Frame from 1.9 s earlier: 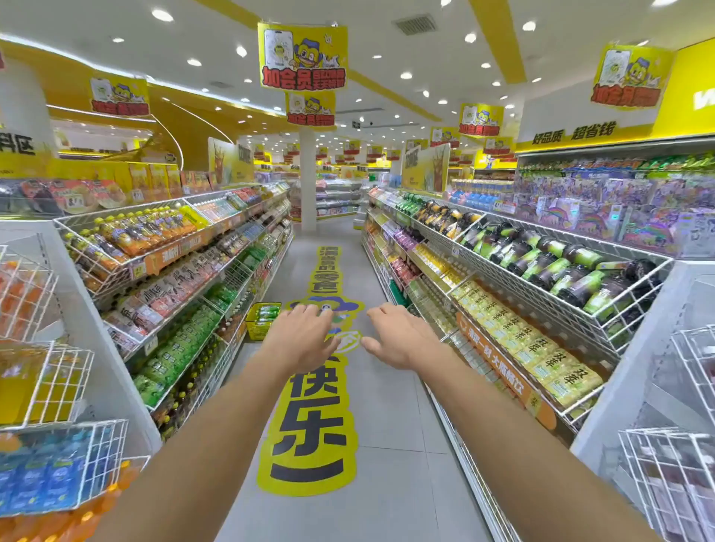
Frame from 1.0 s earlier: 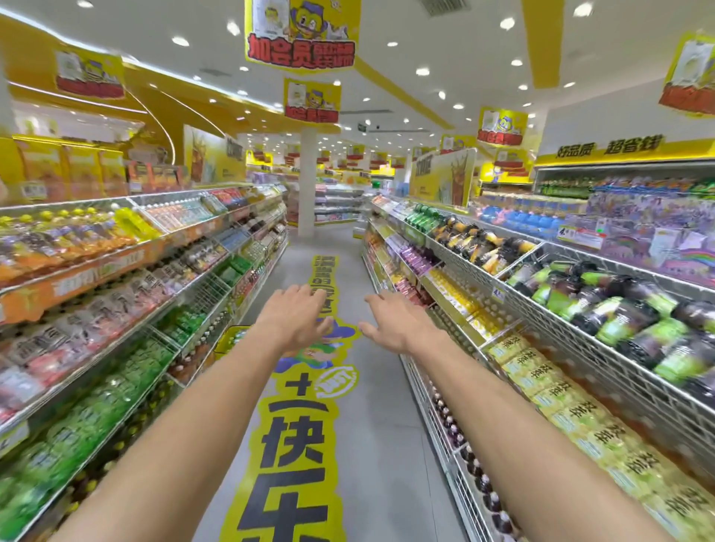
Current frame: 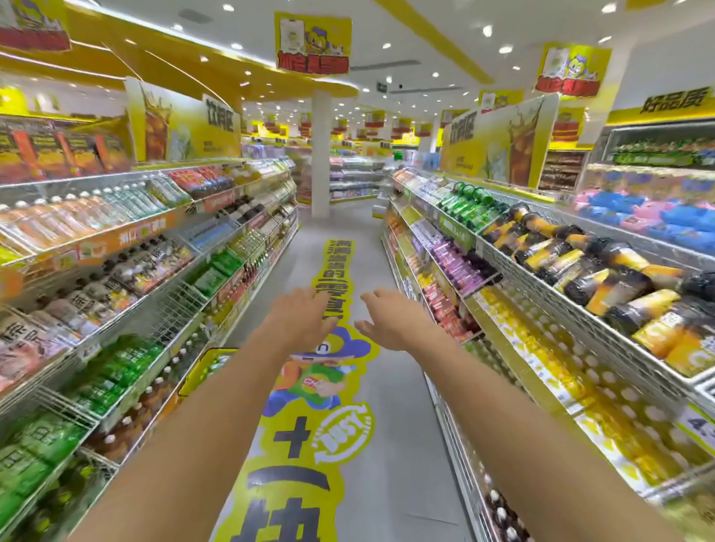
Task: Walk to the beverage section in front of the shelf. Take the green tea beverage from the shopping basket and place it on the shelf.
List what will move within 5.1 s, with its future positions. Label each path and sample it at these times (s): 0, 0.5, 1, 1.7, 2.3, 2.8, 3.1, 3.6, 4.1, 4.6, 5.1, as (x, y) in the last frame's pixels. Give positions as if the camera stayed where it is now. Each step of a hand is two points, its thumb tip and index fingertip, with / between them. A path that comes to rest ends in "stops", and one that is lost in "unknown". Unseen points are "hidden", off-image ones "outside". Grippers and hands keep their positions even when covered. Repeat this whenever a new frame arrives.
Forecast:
green tea bottle with lime cap: hidden hidden hidden hidden hidden (223, 361) (223, 361) (223, 361) (223, 361) (223, 366) (211, 343)
green tea bottle with lime cap: hidden hidden hidden hidden hidden (226, 363) (226, 363) (226, 363) (226, 363) (227, 365) (207, 342)
left hand: (335, 319)/(321, 301) (328, 241)/(320, 232) (329, 225)/(323, 220) (320, 206)/(315, 203) (247, 221)/(237, 219) (216, 254)/(207, 257) (204, 270)/(195, 275) (212, 344)/(204, 351) (212, 372)/(207, 380) (215, 371)/(205, 380) (204, 347)/(192, 352)
right hand: (356, 320)/(369, 301) (338, 247)/(346, 237) (343, 223)/(348, 219) (327, 208)/(330, 204) (255, 217)/(252, 215) (219, 250)/(211, 250) (207, 267)/(200, 267) (216, 339)/(213, 340) (213, 368)/(210, 368) (217, 368)/(212, 367) (199, 343)/(192, 338)

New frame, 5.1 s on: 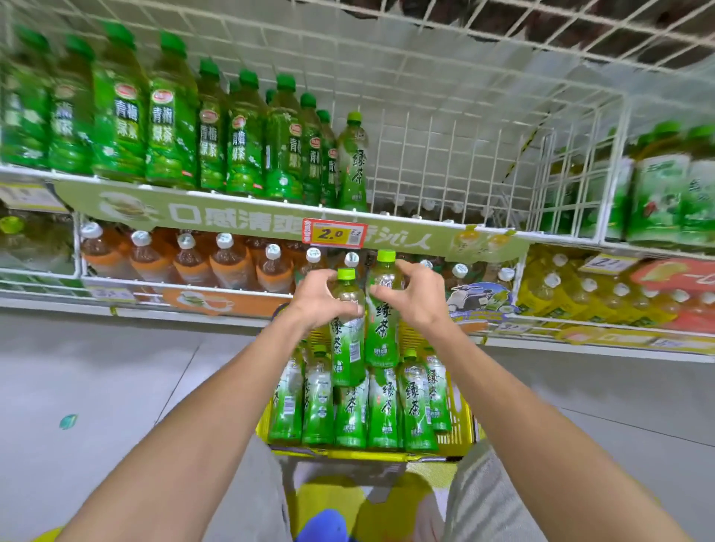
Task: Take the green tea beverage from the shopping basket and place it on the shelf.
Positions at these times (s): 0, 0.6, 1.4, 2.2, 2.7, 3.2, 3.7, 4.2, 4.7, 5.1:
green tea bottle with lime cap: (347, 329) (384, 166) (388, 166) (387, 174) (385, 178) (386, 178) (390, 173) stops
green tea bottle with lime cap: (383, 312) (423, 172) (417, 169) (412, 177) (412, 181) (413, 180) (417, 176) stops
left hand: (366, 313)/(349, 286) (413, 139)/(368, 116) (405, 146)/(384, 115) (401, 153)/(385, 132) (403, 156)/(388, 133) (406, 146)/(388, 132) (411, 149)/(398, 138) (428, 194)/(416, 168) (405, 260)/(387, 229) (352, 333)/(335, 311)
right hand: (370, 290)/(399, 263) (410, 134)/(426, 128) (411, 144)/(416, 139) (406, 149)/(413, 146) (409, 151)/(417, 150) (410, 152)/(417, 155) (420, 137)/(430, 143) (445, 180)/(455, 156) (426, 272)/(440, 254) (361, 344)/(369, 324)

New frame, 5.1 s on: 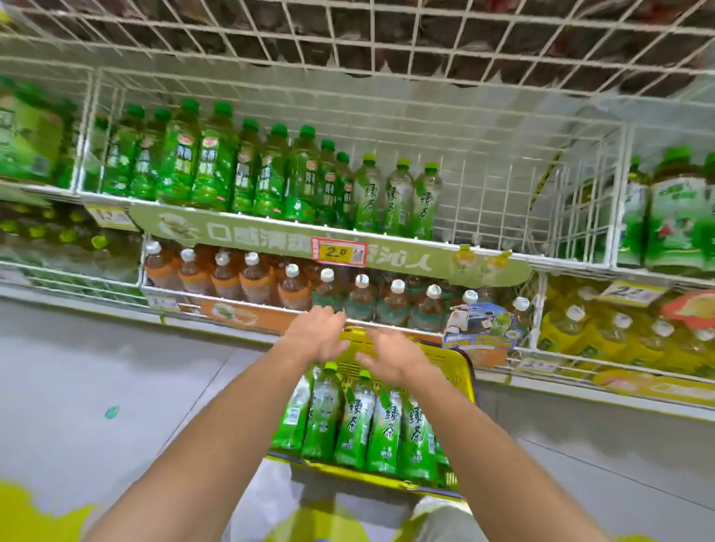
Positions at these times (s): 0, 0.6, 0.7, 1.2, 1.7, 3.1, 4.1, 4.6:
green tea bottle with lime cap: (323, 415) (323, 415) (323, 415) (329, 430) (330, 423) (427, 187) (447, 204) (449, 220)
green tea bottle with lime cap: (355, 421) (355, 421) (355, 421) (361, 438) (362, 430) (470, 185) (480, 205) (479, 216)
left hand: (350, 341)/(338, 322) (340, 378)/(333, 363) (341, 380)/(333, 365) (344, 390)/(339, 361) (342, 389)/(332, 362) (467, 152)/(427, 132) (475, 169)/(463, 142) (473, 182)/(461, 163)
right hand: (358, 354)/(371, 338) (351, 376)/(364, 367) (351, 379)/(364, 375) (349, 386)/(366, 368) (348, 395)/(373, 370) (460, 146)/(478, 133) (480, 180)/(484, 166) (480, 189)/(482, 183)

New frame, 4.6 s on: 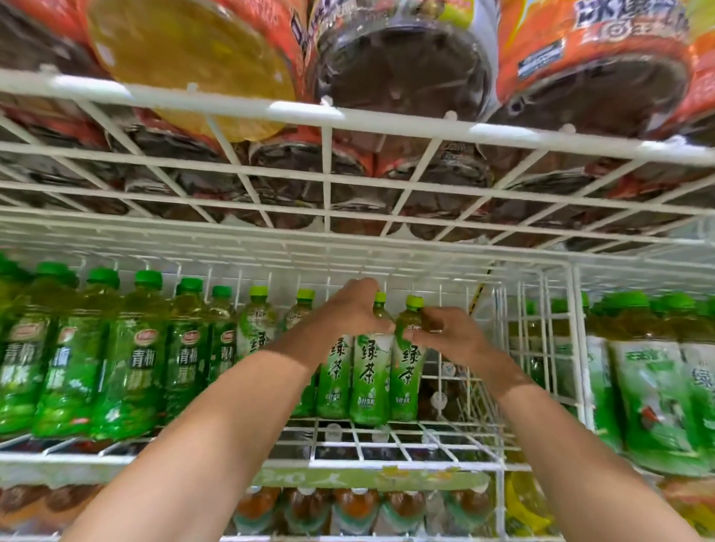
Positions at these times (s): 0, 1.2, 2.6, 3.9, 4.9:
left hand: (394, 328)/(378, 296) (384, 327)/(371, 296) (291, 520)/(264, 433) outside outside
right hand: (404, 336)/(406, 324) (401, 331)/(404, 317) (330, 488)/(363, 394) outside outside

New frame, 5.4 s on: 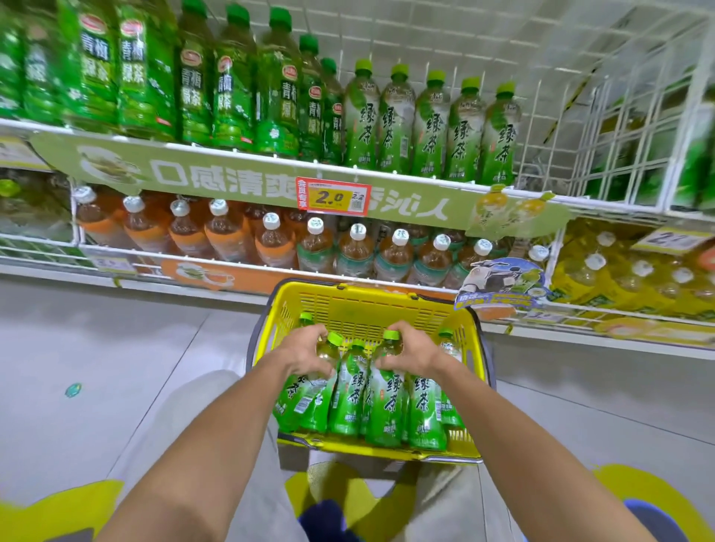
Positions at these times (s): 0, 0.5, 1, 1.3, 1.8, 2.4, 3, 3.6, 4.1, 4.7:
green tea bottle with lime cap: (307, 389) (350, 358) (602, 157) (656, 53) (609, 79) (565, 127) (549, 140) (545, 143) (534, 149) (534, 149)
green tea bottle with lime cap: (387, 390) (407, 373) (691, 162) (713, 70) (648, 95) (589, 140) (575, 152) (580, 149) (569, 155) (569, 155)
left hand: (335, 375)/(325, 338) (377, 327)/(352, 305) (613, 110)/(508, 74) (663, 37)/(564, 41) (616, 70)/(596, 34) (576, 122)/(549, 94) (557, 125)/(547, 103) (563, 110)/(542, 103) (577, 96)/(552, 90) (396, 128)/(358, 94)
right hand: (375, 366)/(391, 330) (388, 348)/(411, 313) (605, 121)/(604, 96) (660, 62)/(687, 29) (607, 86)/(636, 47) (562, 132)/(576, 99) (562, 134)/(571, 109) (570, 107)/(580, 79) (599, 96)/(599, 97) (423, 125)/(446, 91)

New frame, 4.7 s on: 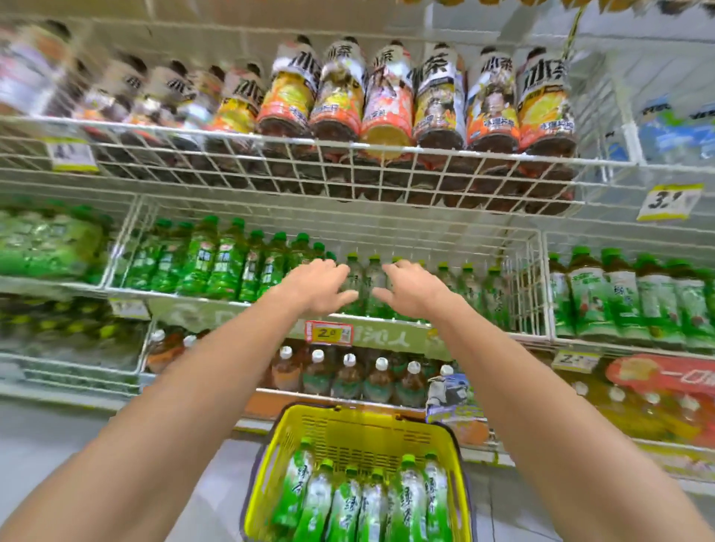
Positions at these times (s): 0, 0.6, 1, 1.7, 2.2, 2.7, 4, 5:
green tea bottle with lime cap: (316, 503) (316, 503) (316, 503) (313, 515) (314, 504) (315, 505) (339, 249) (341, 277)
green tea bottle with lime cap: (345, 507) (345, 507) (345, 507) (342, 523) (343, 514) (345, 510) (368, 261) (365, 278)
left hand: (357, 293)/(340, 276) (330, 402)/(314, 390) (324, 457)/(312, 450) (330, 477)/(328, 459) (329, 480)/(326, 453) (329, 497)/(322, 466) (363, 225)/(346, 222) (357, 261)/(349, 242)
right hand: (374, 290)/(388, 273) (343, 405)/(355, 389) (343, 469)/(357, 466) (343, 479)/(352, 466) (337, 483)/(353, 457) (336, 489)/(363, 460) (359, 242)/(372, 237) (358, 264)/(367, 264)

